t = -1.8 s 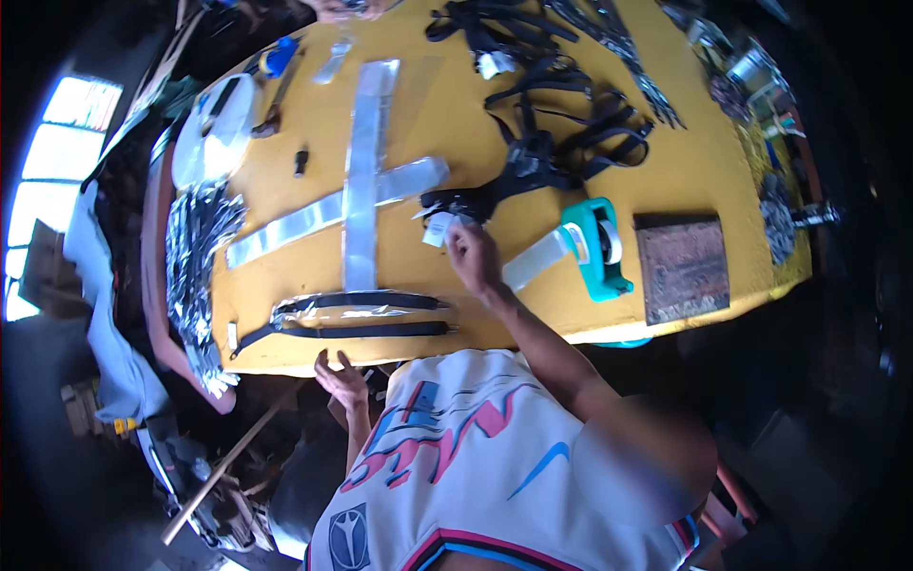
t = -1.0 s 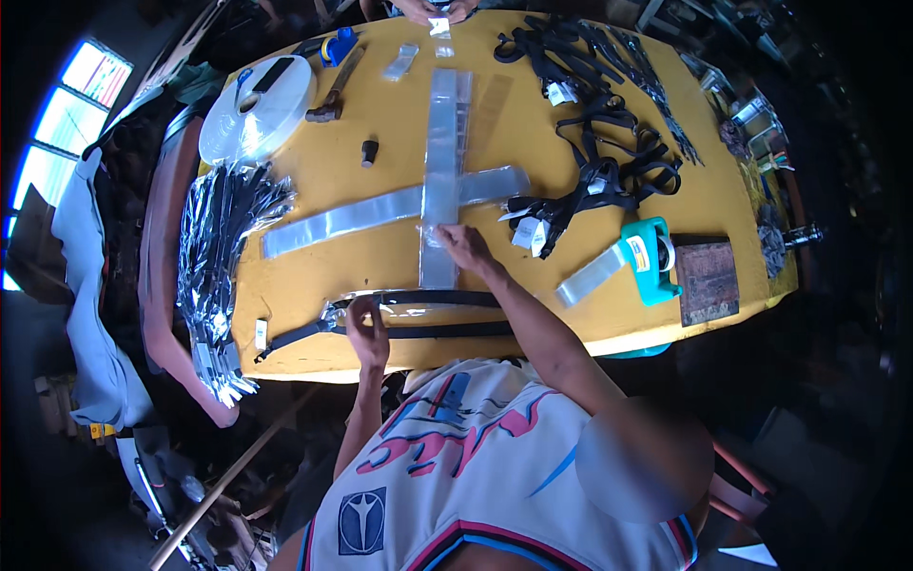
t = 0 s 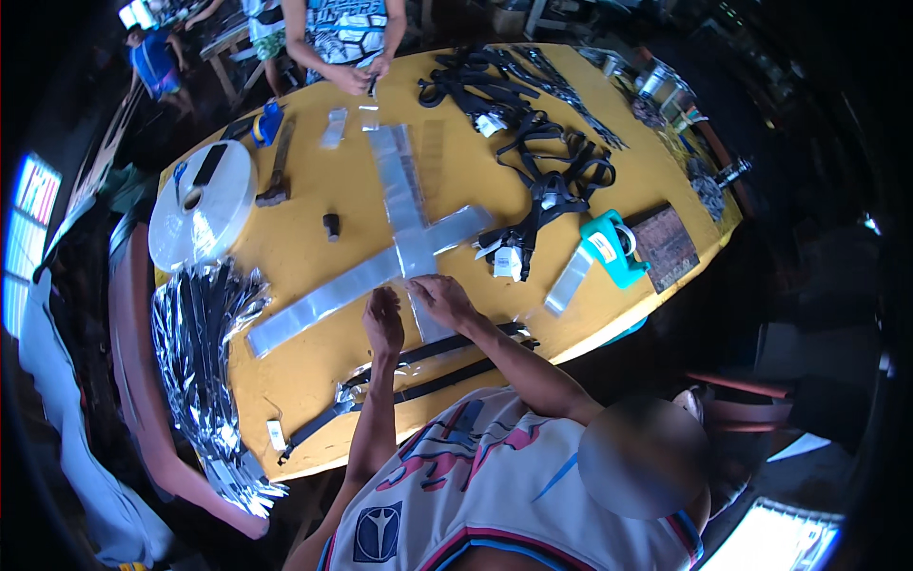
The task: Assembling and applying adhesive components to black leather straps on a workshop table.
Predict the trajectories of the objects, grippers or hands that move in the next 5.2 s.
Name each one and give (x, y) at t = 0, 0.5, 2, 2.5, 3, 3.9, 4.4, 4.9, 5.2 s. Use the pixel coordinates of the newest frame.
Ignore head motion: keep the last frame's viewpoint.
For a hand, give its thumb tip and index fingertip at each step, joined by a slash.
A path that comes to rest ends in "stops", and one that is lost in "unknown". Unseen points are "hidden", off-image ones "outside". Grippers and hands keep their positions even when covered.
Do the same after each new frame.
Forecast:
long clear plastic sleeve: (399, 203) (394, 210) (397, 322) (458, 381) (520, 430) (586, 367) (577, 375) (568, 378) (572, 386)
left hand: (387, 291)/(392, 295) (384, 299)/(384, 304) (259, 333)/(274, 333) (228, 473)/(240, 463) (361, 560)/(374, 560) (580, 357)/(575, 356) (584, 368)/(580, 359) (557, 371)/(554, 364) (563, 380)/(561, 371)
right hand: (409, 287)/(410, 282) (391, 304)/(369, 278) (537, 346)/(526, 302) (608, 321)/(597, 292) (604, 318)/(593, 302) (609, 337)/(596, 313) (576, 347)/(581, 331) (574, 351)/(566, 332) (569, 362)/(568, 352)

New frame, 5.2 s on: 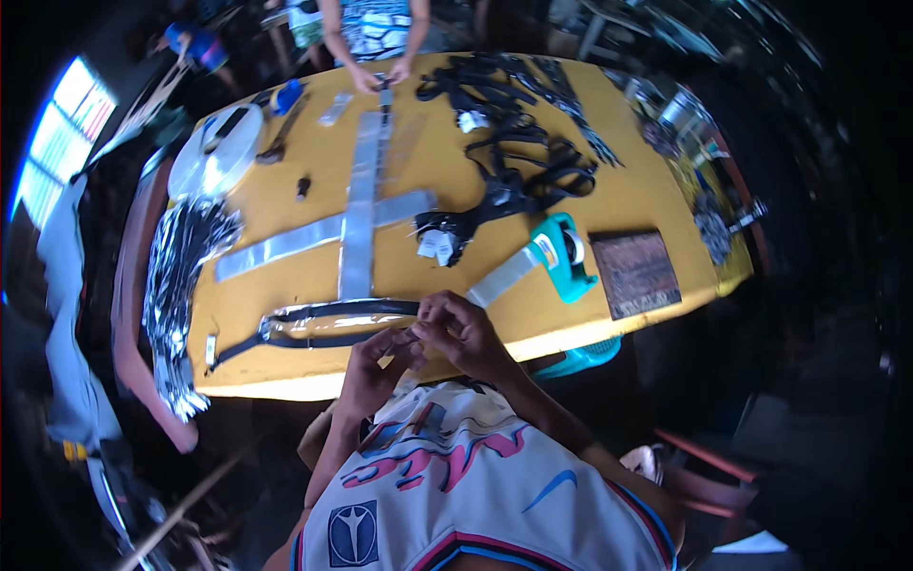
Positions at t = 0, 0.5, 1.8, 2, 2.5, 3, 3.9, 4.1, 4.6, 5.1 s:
long clear plastic sleeve: (415, 357) (416, 354) (422, 356) (424, 368) (393, 355) (386, 340) (461, 325) (472, 329) (482, 329) (453, 336)
left hand: (417, 353)/(420, 344) (420, 345)/(426, 336) (425, 341)/(425, 324) (420, 342)/(425, 327) (367, 328)/(372, 325) (370, 312)/(371, 305) (433, 297)/(424, 314) (445, 294)/(432, 316) (466, 310)/(469, 307) (443, 329)/(436, 317)
right hand: (419, 330)/(422, 321) (438, 330)/(438, 316) (431, 315)/(427, 300) (438, 316)/(438, 298) (384, 336)/(388, 308) (387, 321)/(390, 303) (472, 294)/(461, 280) (472, 305)/(462, 283) (482, 295)/(471, 275) (458, 311)/(461, 289)

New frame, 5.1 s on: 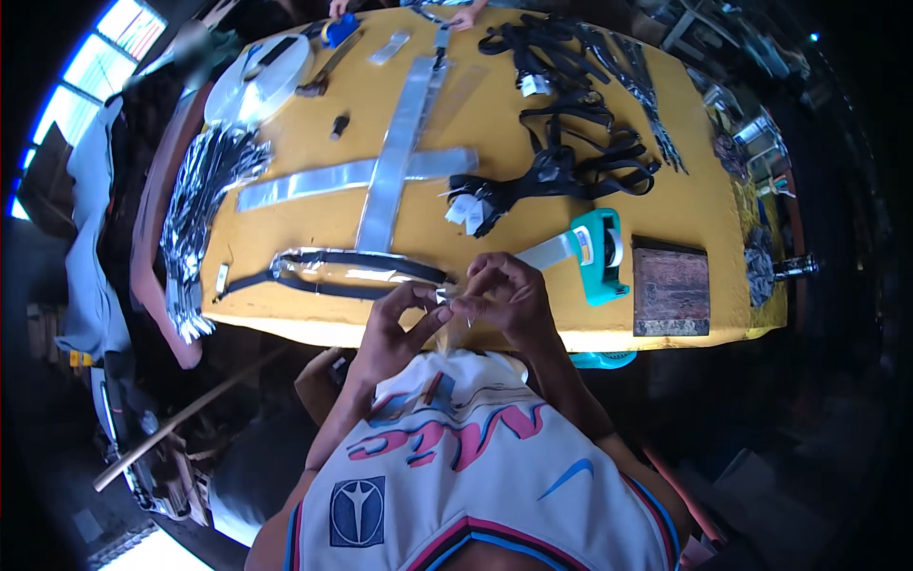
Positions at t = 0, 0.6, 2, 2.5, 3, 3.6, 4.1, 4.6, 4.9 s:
long clear plastic sleeve: (449, 328) (348, 360) (451, 414) (433, 415) (477, 376) (475, 346) (440, 322) (426, 319) (432, 320)
left hand: (442, 316)/(437, 303) (335, 326)/(334, 323) (438, 405)/(438, 393) (429, 406)/(426, 397) (445, 314)/(441, 291) (441, 296)/(433, 287) (376, 271)/(380, 270) (378, 289)/(386, 283) (387, 290)/(390, 284)
right hand: (458, 305)/(467, 281) (348, 328)/(343, 310) (477, 404)/(479, 375) (444, 416)/(435, 383) (491, 356)/(500, 334) (487, 328)/(511, 301) (429, 300)/(436, 265) (418, 303)/(417, 274) (424, 303)/(427, 275)

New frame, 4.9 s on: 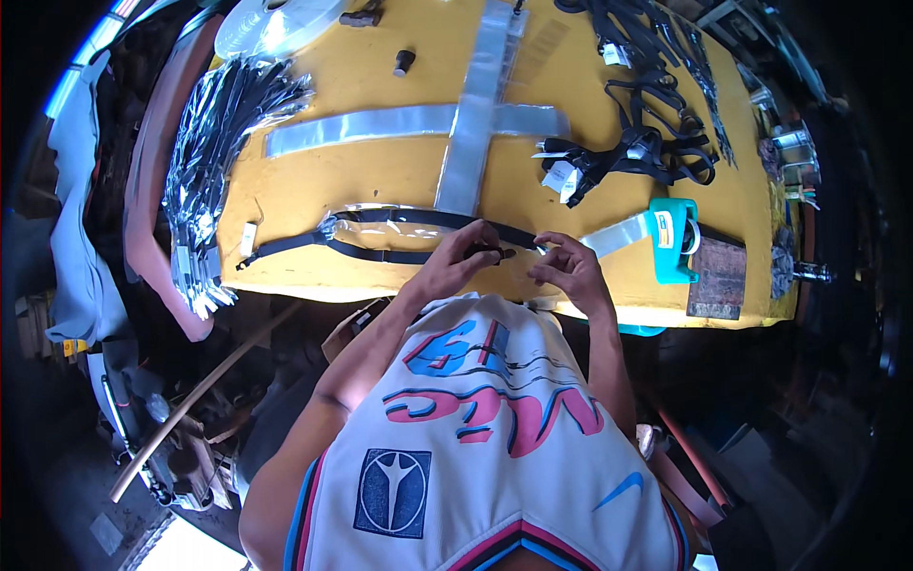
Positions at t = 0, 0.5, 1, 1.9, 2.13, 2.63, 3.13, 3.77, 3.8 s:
long clear plastic sleeve: (539, 293) (538, 296) (541, 300) (536, 301) (534, 300) (523, 295) (523, 300) (514, 311) (511, 313)
left hand: (494, 257)/(495, 250) (491, 261)/(491, 250) (489, 268)/(488, 254) (490, 270)/(489, 256) (490, 271)/(490, 259) (496, 278)/(495, 264) (485, 279)/(479, 274) (461, 275)/(455, 275) (460, 276)/(455, 276)
right hand: (533, 275)/(534, 243) (531, 278)/(532, 240) (530, 283)/(528, 246) (527, 281)/(519, 250) (524, 284)/(516, 250) (515, 281)/(508, 245) (514, 290)/(506, 246) (480, 293)/(469, 245) (472, 293)/(460, 244)

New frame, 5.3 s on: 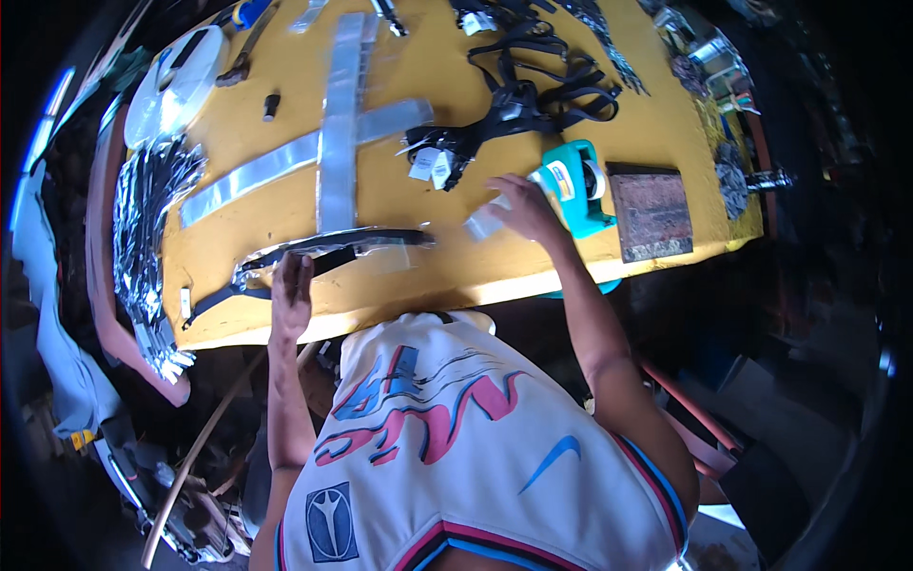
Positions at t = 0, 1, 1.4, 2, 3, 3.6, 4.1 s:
long clear plastic sleeve: (392, 257) (377, 289) (366, 289) (318, 289) (316, 277) (302, 279) (309, 283)
black Y-shaped leather strap with tag: (292, 281) (270, 295) (266, 292) (251, 294) (255, 288) (253, 283) (263, 287)
left hand: (308, 262)/(306, 261) (317, 287)/(318, 281) (292, 289)/(294, 286) (266, 286)/(270, 290) (254, 285)/(257, 282) (249, 284)/(252, 281) (234, 279)/(238, 284)
right hand: (486, 210)/(489, 185) (336, 288)/(324, 258) (317, 297)/(304, 267) (280, 289)/(270, 253) (263, 291)/(256, 258) (247, 289)/(245, 253) (257, 291)/(255, 256)

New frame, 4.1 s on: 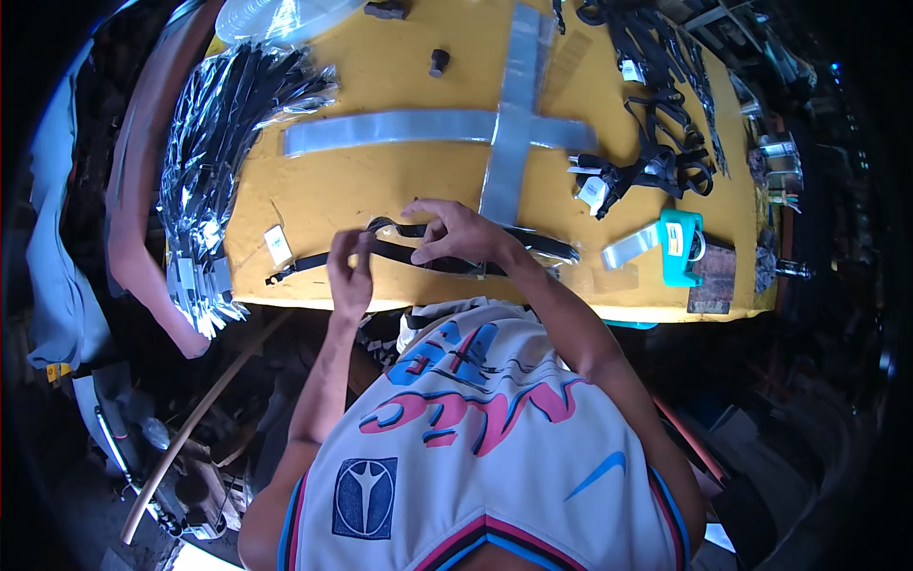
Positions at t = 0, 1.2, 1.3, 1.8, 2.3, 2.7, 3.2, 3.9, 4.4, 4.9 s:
long clear plastic sleeve: (482, 270) (475, 265) (475, 264) (471, 262) (470, 263) (470, 262) (478, 264) (496, 269) (463, 266) (471, 269)
left hand: (371, 236)/(373, 244) (359, 243)/(378, 239) (369, 249)/(386, 249) (379, 237)/(383, 247) (353, 233)/(357, 241) (365, 238)/(367, 250) (364, 242)/(363, 247) (351, 224)/(358, 223) (351, 222)/(349, 224) (359, 230)/(356, 232)
right hand: (415, 262)/(405, 218) (409, 248)/(401, 215) (408, 249)/(400, 218) (398, 248)/(391, 217) (389, 249)/(393, 198) (379, 237)/(387, 192) (400, 241)/(396, 203) (378, 250)/(372, 212) (543, 290)/(548, 242) (562, 273)/(557, 261)

